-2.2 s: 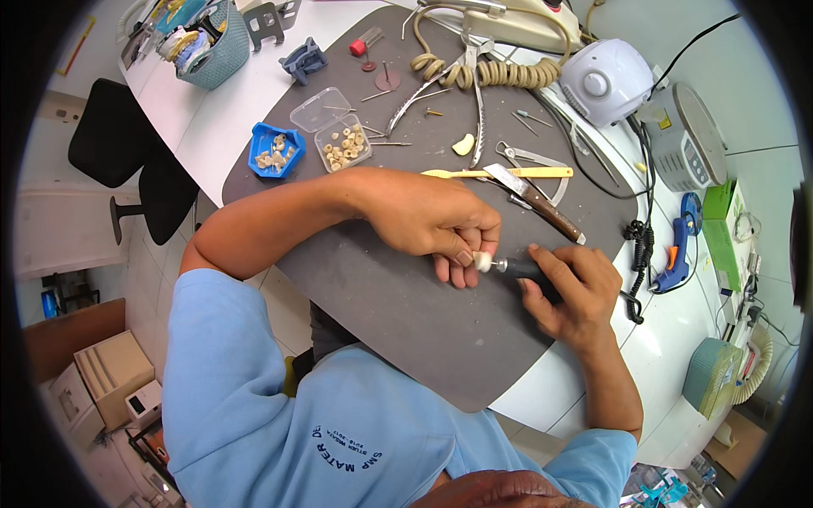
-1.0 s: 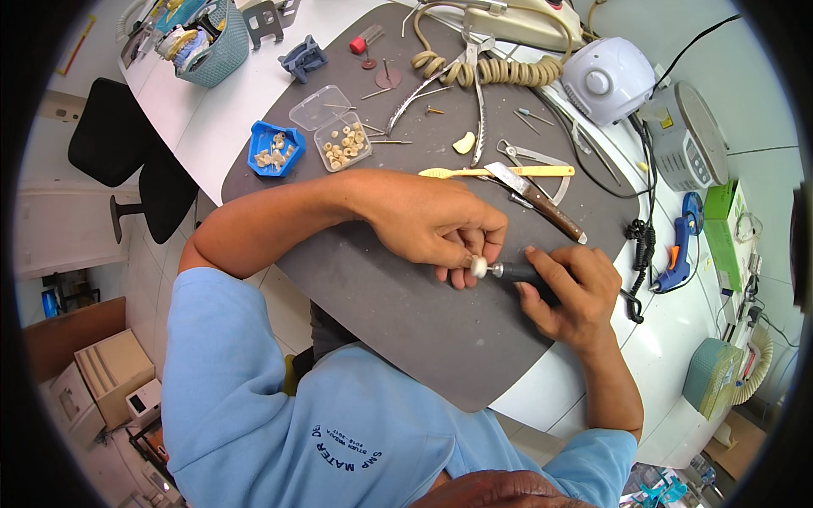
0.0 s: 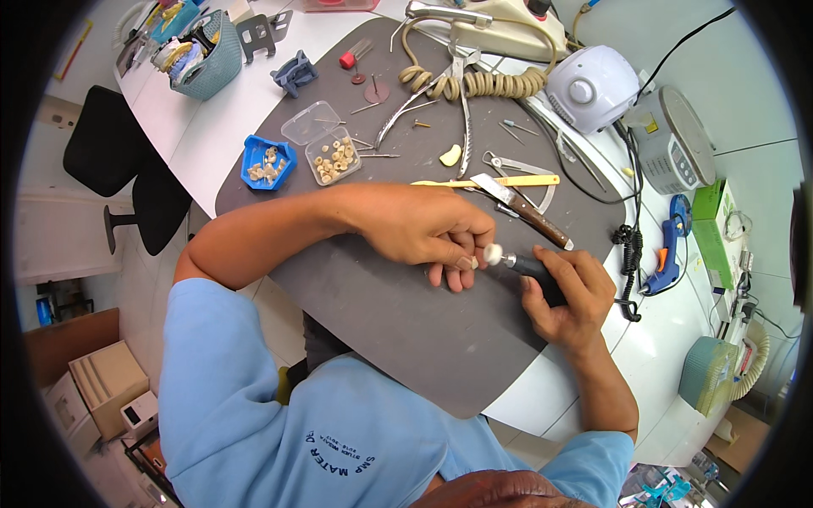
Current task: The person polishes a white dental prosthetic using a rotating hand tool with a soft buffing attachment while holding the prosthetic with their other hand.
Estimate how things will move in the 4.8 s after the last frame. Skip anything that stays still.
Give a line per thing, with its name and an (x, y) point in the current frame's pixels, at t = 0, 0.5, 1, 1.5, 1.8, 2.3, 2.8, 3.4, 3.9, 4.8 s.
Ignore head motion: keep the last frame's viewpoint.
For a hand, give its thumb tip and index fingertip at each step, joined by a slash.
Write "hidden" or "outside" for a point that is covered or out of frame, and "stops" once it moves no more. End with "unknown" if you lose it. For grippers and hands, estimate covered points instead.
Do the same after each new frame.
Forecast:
black rotary handpiece with white buffing wheel: (528, 267) (518, 274) (518, 270) (515, 271) stops

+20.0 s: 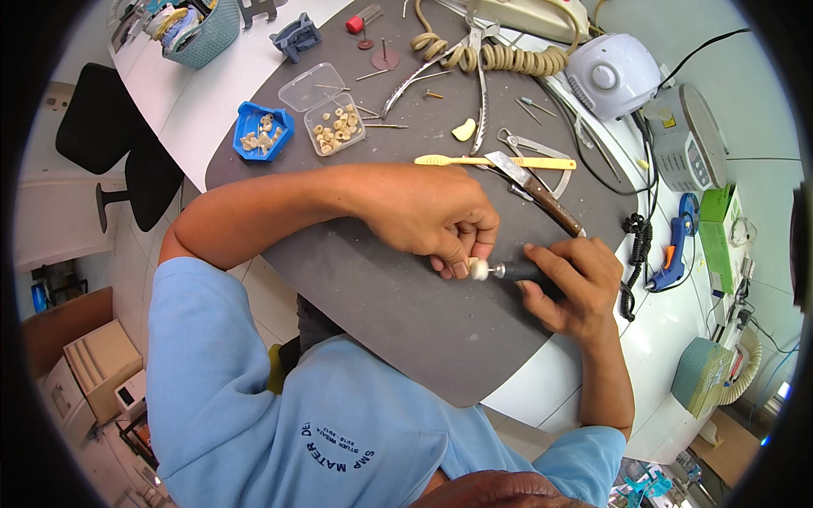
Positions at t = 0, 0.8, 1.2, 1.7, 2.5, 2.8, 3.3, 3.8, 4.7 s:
black rotary handpiece with white buffing wheel: (518, 272) (519, 272) (516, 272) (520, 265) (520, 269) (521, 269) (534, 264) (569, 269) (526, 367)
right hand: (522, 282)/(531, 252) (525, 281)/(534, 251) (522, 282)/(531, 251) (520, 283)/(529, 251) (524, 281)/(532, 251) (524, 282)/(533, 252) (531, 274)/(545, 242) (540, 269)/(563, 240) (517, 355)/(493, 327)

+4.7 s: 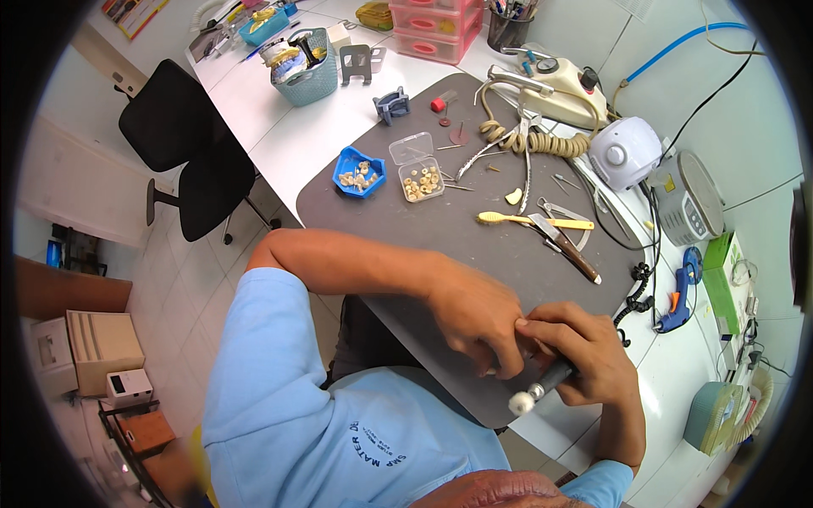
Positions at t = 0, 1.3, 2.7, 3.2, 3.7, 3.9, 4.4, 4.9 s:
black rotary handpiece with white buffing wheel: (554, 377) (543, 372) (548, 284) (542, 285) stops
small white dental crown: hidden (473, 416) (390, 167) (401, 166) hidden hidden hidden hidden
left hand: (479, 374)/(490, 370) (462, 429)/(473, 420) (345, 149)/(365, 101) (392, 171)/(402, 162) (398, 172)/(397, 164) (399, 174)/(399, 165) (402, 169)/(399, 164) (504, 194)/(506, 191)
right hand: (545, 372)/(529, 339) (531, 364)/(544, 350) (533, 293)/(565, 296) stops

